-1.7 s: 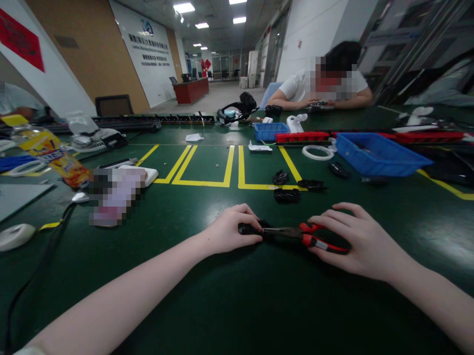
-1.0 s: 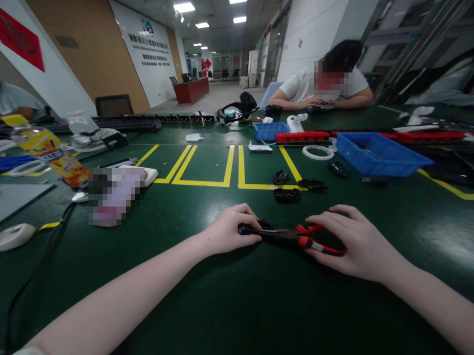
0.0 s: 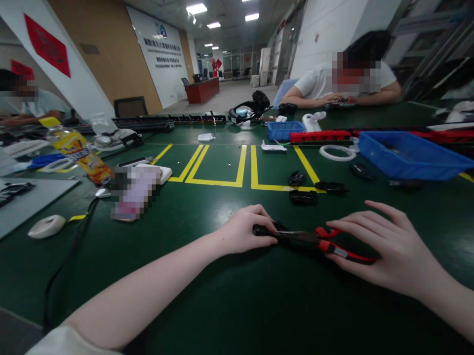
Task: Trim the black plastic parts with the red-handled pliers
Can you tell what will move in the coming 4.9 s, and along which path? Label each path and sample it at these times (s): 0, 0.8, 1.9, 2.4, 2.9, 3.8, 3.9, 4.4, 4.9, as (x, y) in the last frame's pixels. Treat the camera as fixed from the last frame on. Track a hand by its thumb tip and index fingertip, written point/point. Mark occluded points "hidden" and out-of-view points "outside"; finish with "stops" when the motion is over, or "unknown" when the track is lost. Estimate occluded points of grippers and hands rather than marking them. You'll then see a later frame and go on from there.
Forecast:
red-handled pliers: (322, 241) (321, 238) (320, 239) (319, 237) (319, 235) (314, 237) (313, 237) (319, 226) (308, 225)
right hand: (334, 248)/(328, 227) (331, 245)/(328, 224) (327, 253)/(319, 231) unknown

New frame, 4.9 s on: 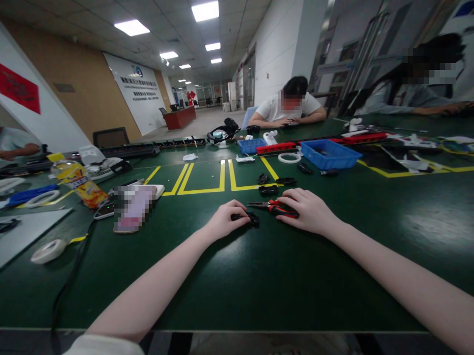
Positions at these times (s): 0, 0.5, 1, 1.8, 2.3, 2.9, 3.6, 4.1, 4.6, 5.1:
red-handled pliers: (272, 206) (271, 206) (275, 210) (277, 215) stops

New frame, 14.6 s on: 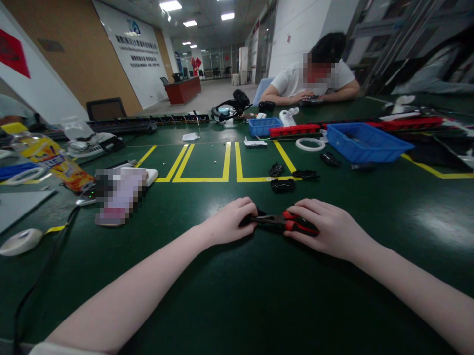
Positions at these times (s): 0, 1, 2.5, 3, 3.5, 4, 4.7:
red-handled pliers: (286, 222) (290, 220) (295, 221) (297, 221) (296, 220) (293, 222) (291, 223)
left hand: (255, 224)/(255, 221) (254, 222)/(253, 215) (259, 223)/(265, 213) (261, 224)/(263, 213) (260, 222)/(262, 212) (260, 225)/(259, 204) (258, 225)/(258, 207)

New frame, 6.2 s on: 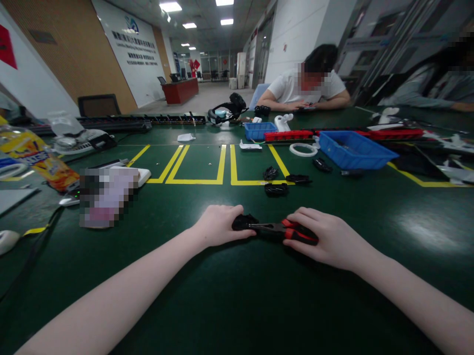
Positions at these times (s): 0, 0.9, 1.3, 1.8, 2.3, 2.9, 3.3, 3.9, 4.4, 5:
left hand: (255, 232)/(237, 223) (254, 233)/(237, 224) (255, 234)/(237, 225) (254, 235)/(237, 225) (252, 238)/(234, 227) (253, 239)/(235, 228) stops

